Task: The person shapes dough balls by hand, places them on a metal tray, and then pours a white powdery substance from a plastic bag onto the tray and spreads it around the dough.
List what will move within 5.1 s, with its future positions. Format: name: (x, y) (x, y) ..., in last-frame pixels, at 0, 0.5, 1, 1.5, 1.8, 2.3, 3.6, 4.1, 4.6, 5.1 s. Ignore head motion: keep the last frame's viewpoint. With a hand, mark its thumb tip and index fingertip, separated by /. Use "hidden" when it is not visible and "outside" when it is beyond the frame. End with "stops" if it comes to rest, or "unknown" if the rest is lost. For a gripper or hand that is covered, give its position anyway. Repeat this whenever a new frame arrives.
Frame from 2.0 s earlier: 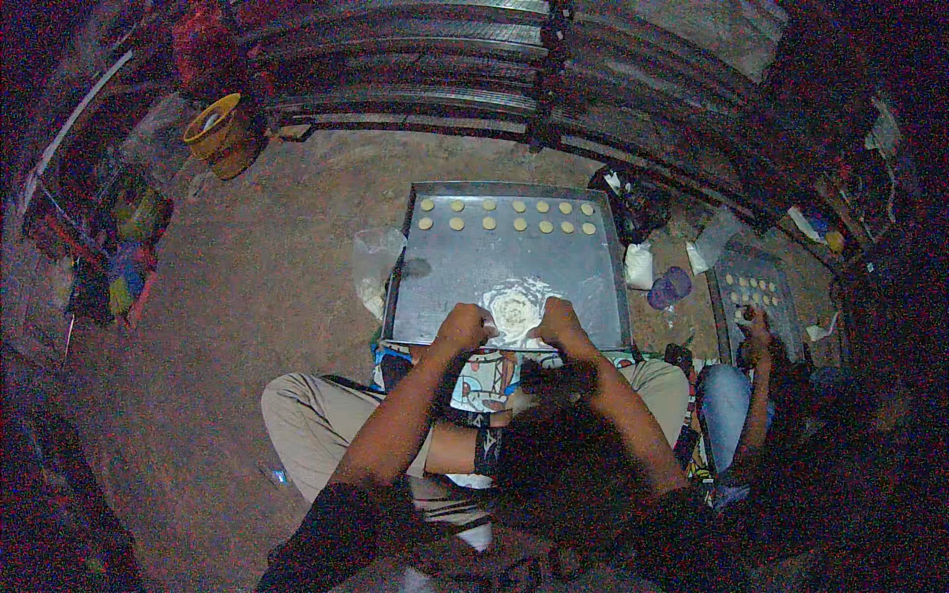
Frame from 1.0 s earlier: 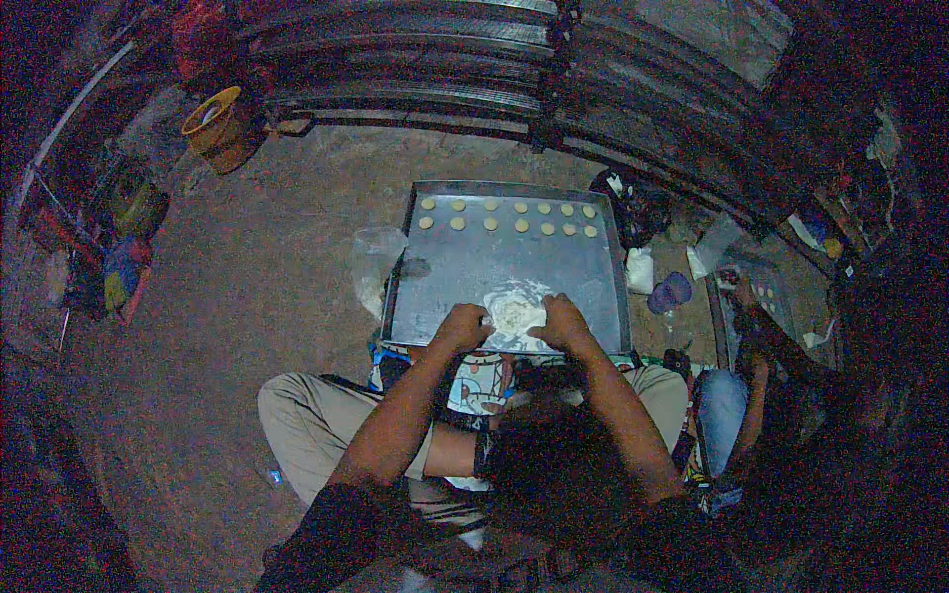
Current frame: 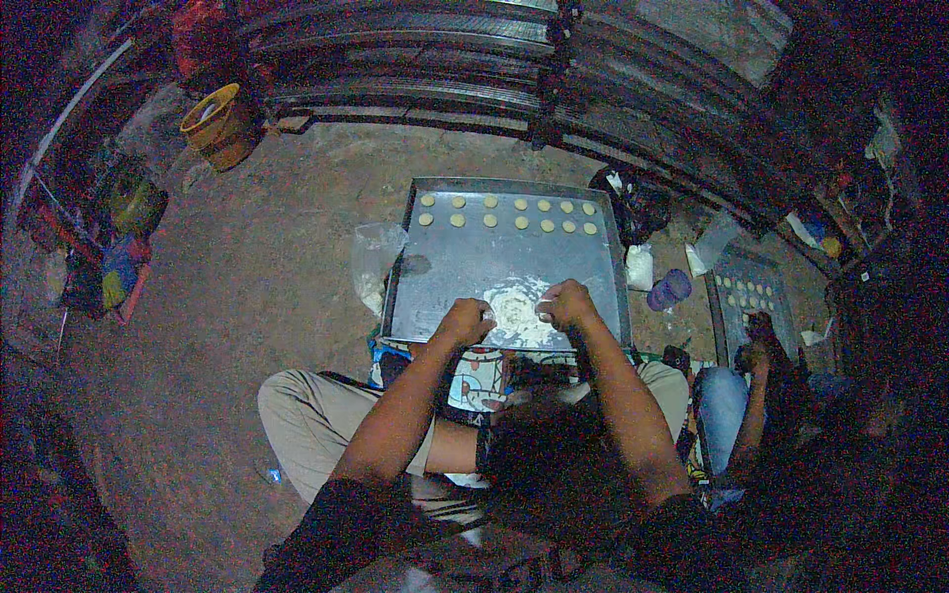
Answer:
left hand: (494, 325)/(488, 315) (494, 323)/(491, 313) (494, 323)/(491, 314) (493, 330)/(487, 319) (490, 328)/(485, 316) (493, 328)/(488, 314) (483, 319)/(481, 296) stops
right hand: (539, 314)/(546, 306) (526, 299)/(528, 293) (514, 304)/(519, 295) (535, 370)/(550, 351) (547, 397)/(555, 389) (526, 316)/(525, 305) (546, 323)/(547, 318) (545, 394)/(553, 371) (559, 391)/(565, 361) (539, 340)/(552, 323)

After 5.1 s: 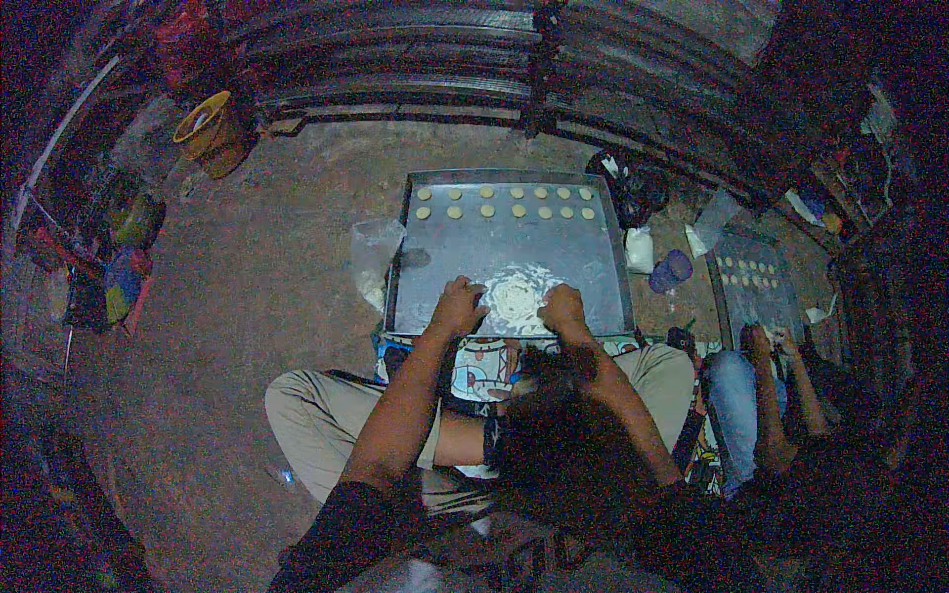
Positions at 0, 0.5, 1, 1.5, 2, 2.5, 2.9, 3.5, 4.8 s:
right hand: (543, 326)/(554, 309) (523, 295)/(526, 285) (516, 299)/(518, 290) (519, 299)/(519, 288) (566, 293)/(569, 286) (564, 377)/(570, 347) (562, 378)/(568, 346) (562, 375)/(570, 346) (538, 304)/(540, 293)

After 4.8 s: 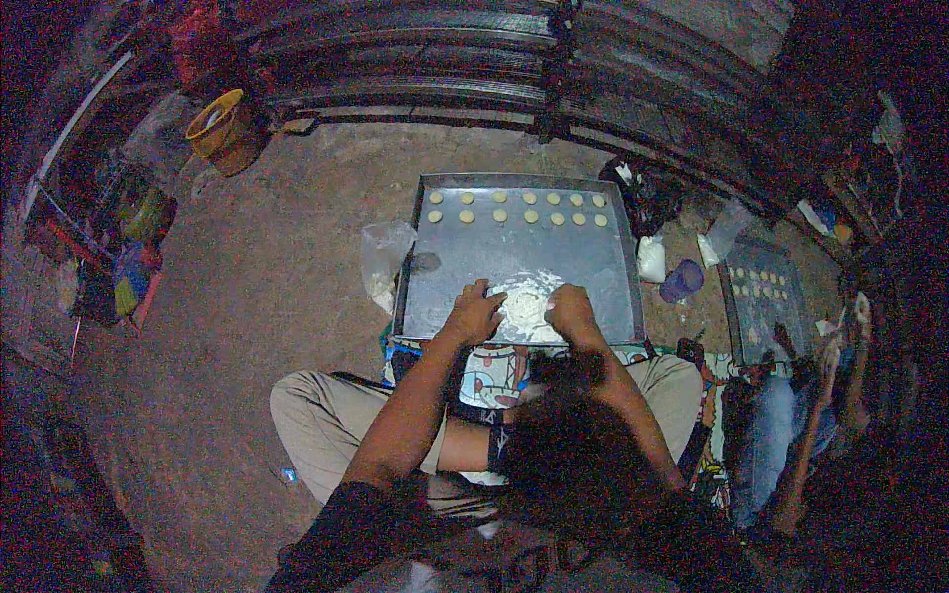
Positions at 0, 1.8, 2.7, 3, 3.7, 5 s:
white floury dough mound: (526, 308) (535, 309) (547, 309) (539, 310) (515, 311) (517, 311)
left hand: (500, 317)/(503, 295) (508, 312)/(505, 288) (527, 301)/(529, 283) (504, 311)/(502, 305) (476, 298)/(475, 288) (494, 331)/(489, 322)
right hand: (549, 311)/(551, 300) (569, 295)/(578, 283) (568, 288)/(579, 276) (567, 283)/(580, 273) (537, 290)/(534, 281) (533, 302)/(532, 293)

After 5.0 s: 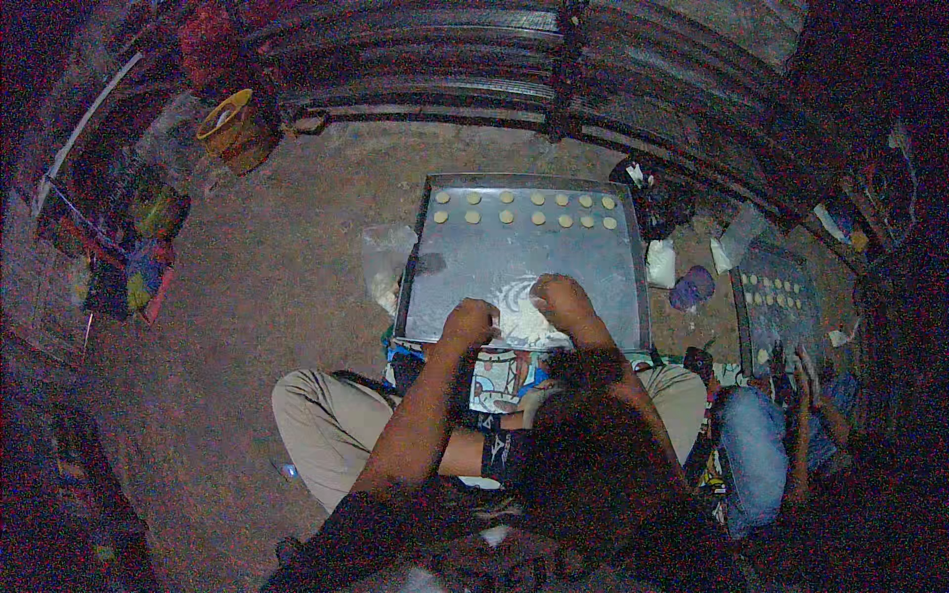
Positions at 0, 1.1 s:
left hand: (497, 334)/(492, 325) (512, 310)/(511, 304)

